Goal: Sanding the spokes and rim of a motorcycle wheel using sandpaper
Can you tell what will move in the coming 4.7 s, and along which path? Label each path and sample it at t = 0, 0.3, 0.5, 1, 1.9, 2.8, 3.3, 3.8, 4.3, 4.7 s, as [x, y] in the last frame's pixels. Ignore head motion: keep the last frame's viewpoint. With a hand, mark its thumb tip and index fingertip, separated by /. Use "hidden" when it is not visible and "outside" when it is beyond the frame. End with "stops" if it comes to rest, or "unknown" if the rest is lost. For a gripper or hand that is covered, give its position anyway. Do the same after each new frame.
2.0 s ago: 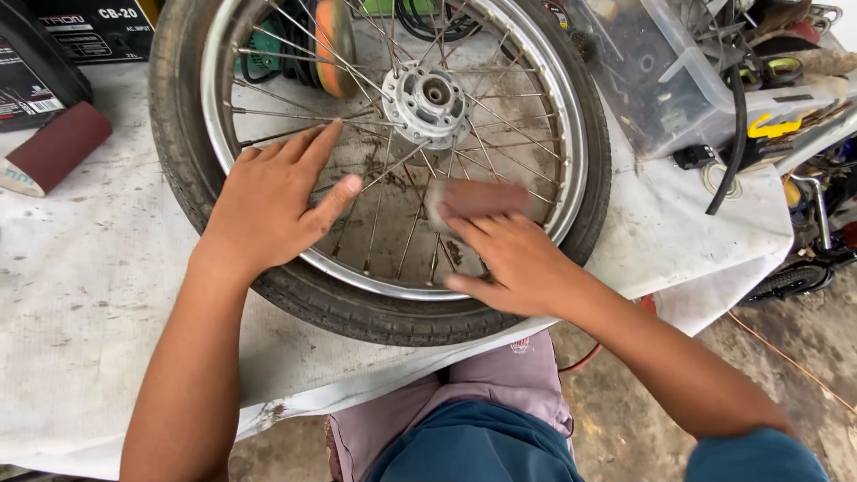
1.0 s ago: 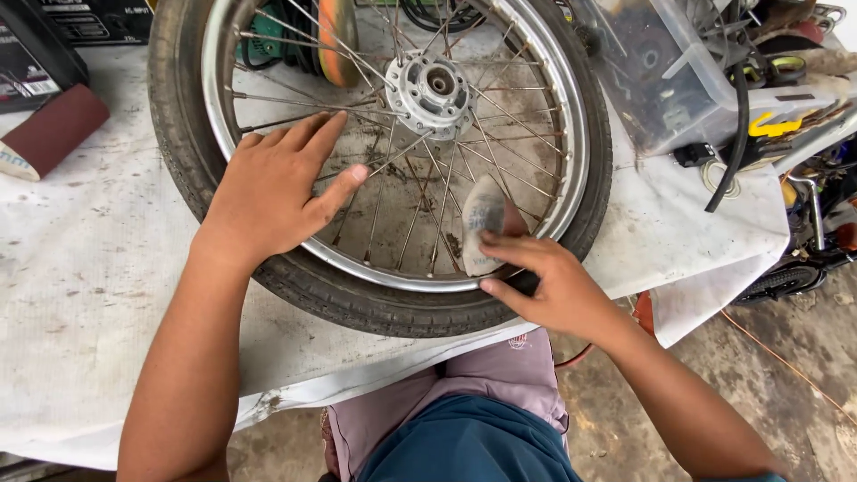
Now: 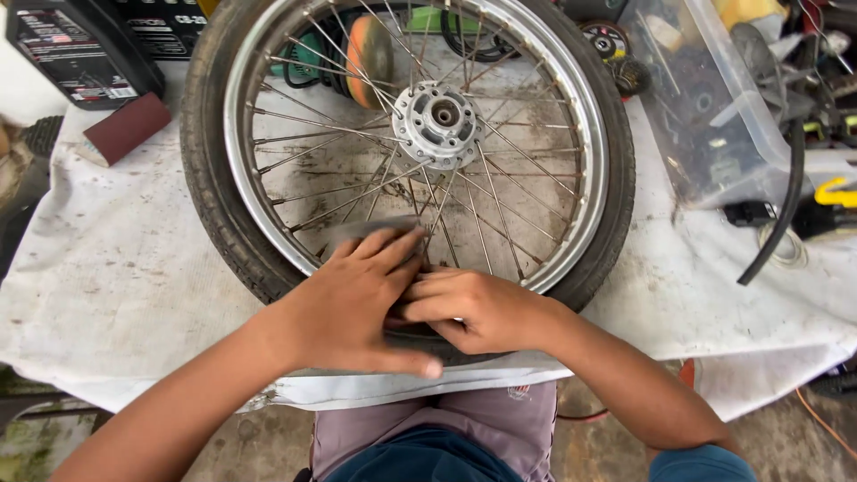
maroon sandpaper sheet with grey backing: [382, 244] [377, 237] [410, 220] [369, 212] [361, 225] [407, 234] [394, 211] [401, 214] [411, 212] [421, 206]
left hand: [441, 376]/[416, 270] [388, 276]/[411, 247] [384, 244]/[412, 239] [300, 239]/[327, 251] [388, 295]/[361, 242] [418, 263]/[423, 214] [408, 237]/[442, 199] [401, 248]/[418, 229] [393, 264]/[428, 232] [413, 243]/[440, 210]
right hand: [424, 318]/[396, 324] [424, 290]/[397, 283] [431, 303]/[406, 248] [400, 285]/[409, 246] [394, 218]/[396, 217] [536, 86]/[525, 92] [587, 76]/[560, 96] [579, 83]/[546, 113] [567, 89]/[540, 121] [561, 94]/[535, 120]

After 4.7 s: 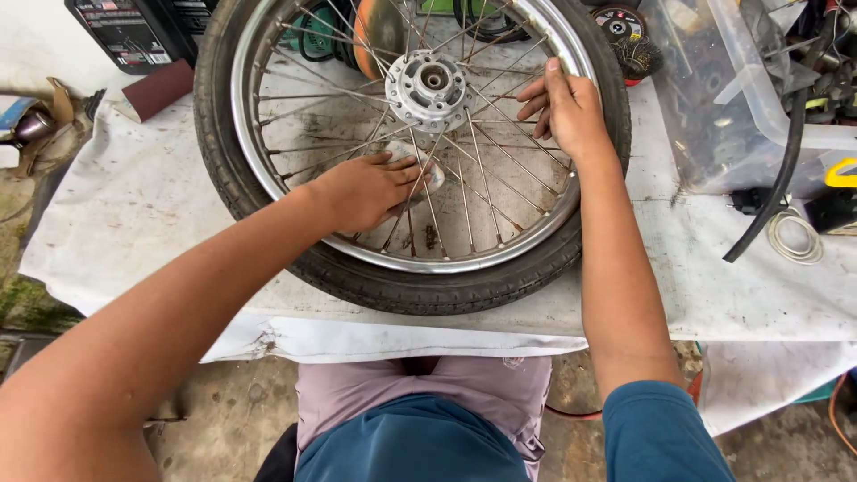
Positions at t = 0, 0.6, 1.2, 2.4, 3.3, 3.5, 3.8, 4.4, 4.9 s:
maroon sandpaper sheet with grey backing: [411, 170] [414, 166] [410, 160] [396, 172] [426, 183] [424, 184] [441, 201] [433, 186] [429, 183]
left hand: [401, 205]/[430, 176] [379, 180]/[435, 167] [388, 183]/[420, 168] [377, 201]/[388, 207] [393, 187]/[415, 157] [360, 208]/[406, 185] [369, 205]/[425, 180] [387, 191]/[422, 159] [390, 184]/[411, 165]
right hand: [549, 61]/[526, 90] [555, 56]/[524, 102] [542, 65]/[522, 104] [432, 184]/[439, 163] [455, 211]/[437, 198] [457, 212]/[440, 206] [458, 213]/[440, 198] [473, 159]/[463, 135] [472, 158]/[463, 145]

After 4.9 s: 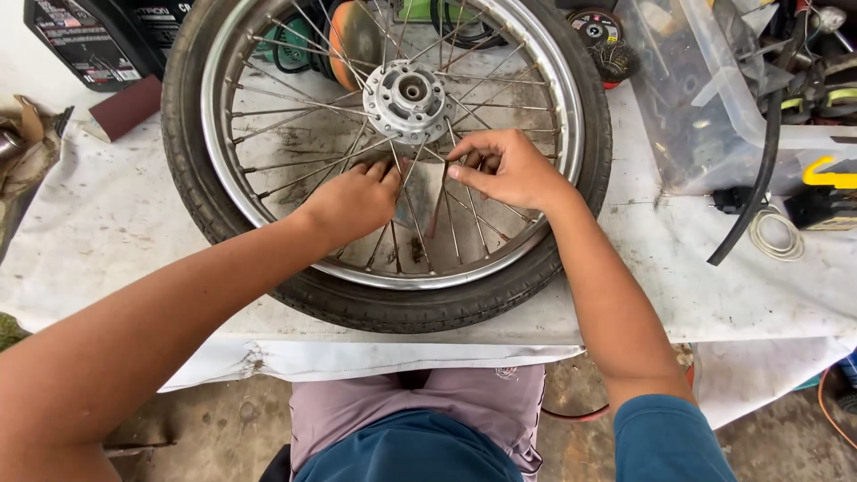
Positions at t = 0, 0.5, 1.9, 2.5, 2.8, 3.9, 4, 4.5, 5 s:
left hand: [377, 198]/[397, 178] [389, 187]/[414, 167] [389, 190]/[408, 181] [374, 206]/[399, 183] [384, 200]/[403, 181] [375, 201]/[397, 185] [381, 191]/[397, 179] [385, 191]/[402, 178] [369, 210]/[396, 193]

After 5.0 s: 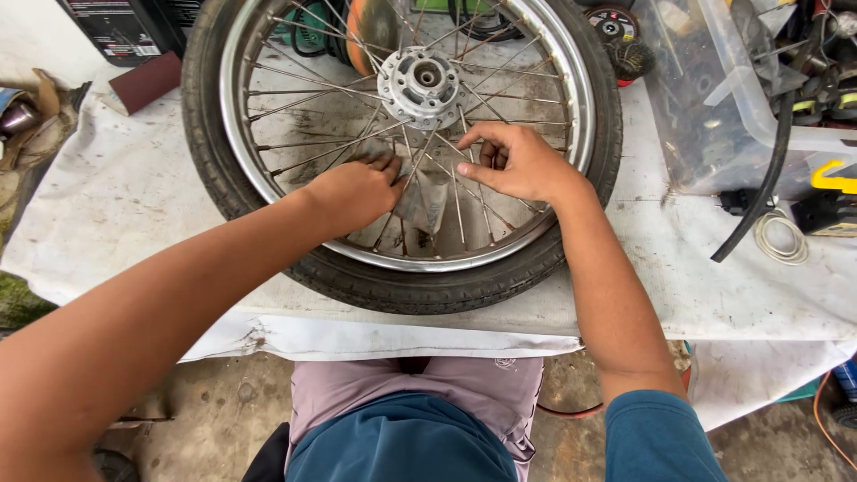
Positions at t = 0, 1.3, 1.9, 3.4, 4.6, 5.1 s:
maroon sandpaper sheet with grey backing: [418, 198] [433, 173] [414, 187] [435, 166] [398, 181] [385, 196]
left hand: [376, 194]/[404, 179] [382, 168]/[402, 159] [359, 206]/[398, 181] [374, 209]/[408, 162] [347, 219]/[378, 211] [358, 209]/[366, 149]
right hand: [462, 171]/[459, 148] [465, 170]/[461, 146] [465, 170]/[459, 147] [458, 161]/[457, 147] [360, 256]/[385, 205] [351, 253]/[379, 236]

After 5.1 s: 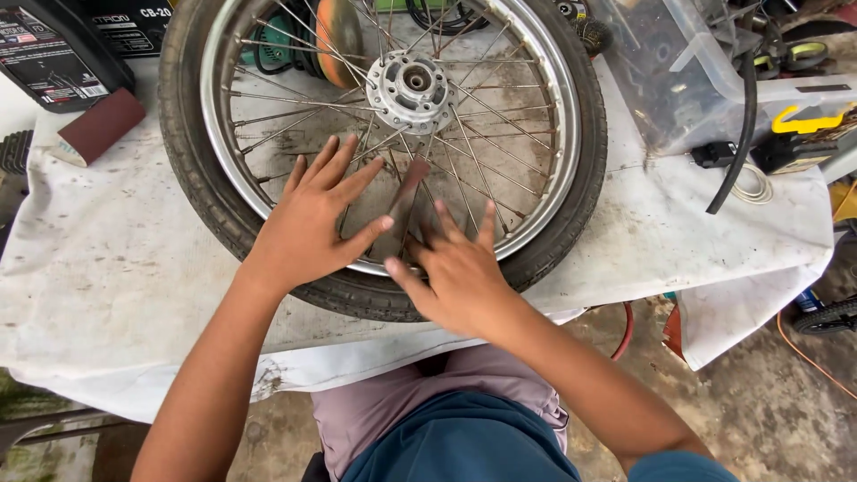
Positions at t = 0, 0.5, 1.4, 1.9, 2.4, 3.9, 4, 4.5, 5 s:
maroon sandpaper sheet with grey backing: [408, 208] [404, 179] [419, 204] [411, 182] [413, 203] [425, 186] [425, 192] [416, 193] [410, 202]
left hand: [390, 225]/[385, 164] [386, 210]/[367, 147] [380, 206]/[360, 150] [380, 211]/[360, 153] [411, 221]/[415, 200] [425, 218]/[427, 203] [417, 226]/[427, 209] [411, 221]/[419, 206] [417, 240]/[428, 202]
right hand: [391, 270]/[405, 248] [389, 239]/[400, 226] [402, 267]/[408, 261] [389, 232]/[406, 248] [469, 232]/[460, 233] [417, 258]/[405, 245] [423, 271]/[415, 262] [398, 284]/[416, 243] [403, 265]/[410, 250]

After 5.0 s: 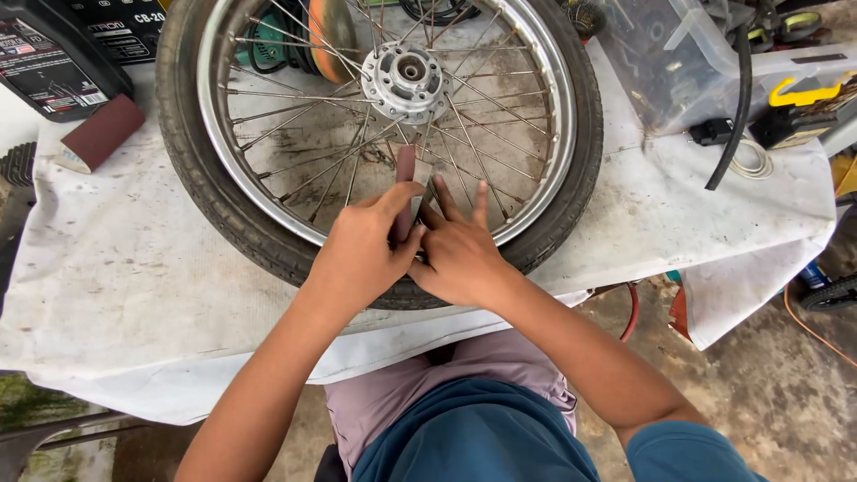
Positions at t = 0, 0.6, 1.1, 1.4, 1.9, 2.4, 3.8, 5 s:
maroon sandpaper sheet with grey backing: [408, 191] [412, 188] [440, 209] [542, 242] [532, 167] [494, 159] [397, 172] [352, 163]
left hand: [417, 227]/[426, 189] [406, 234]/[426, 190] [447, 252]/[471, 222] [579, 305]/[571, 308] [434, 209]/[416, 159] [347, 170]/[333, 142] [275, 141]/[256, 121] [195, 152]/[152, 137]
right hand: [404, 254]/[411, 240] [400, 275]/[406, 240] [461, 287]/[459, 222] [542, 298]/[563, 223] [541, 184]/[540, 155] [488, 192]/[455, 170] [440, 199]/[394, 183] [308, 212]/[302, 176]

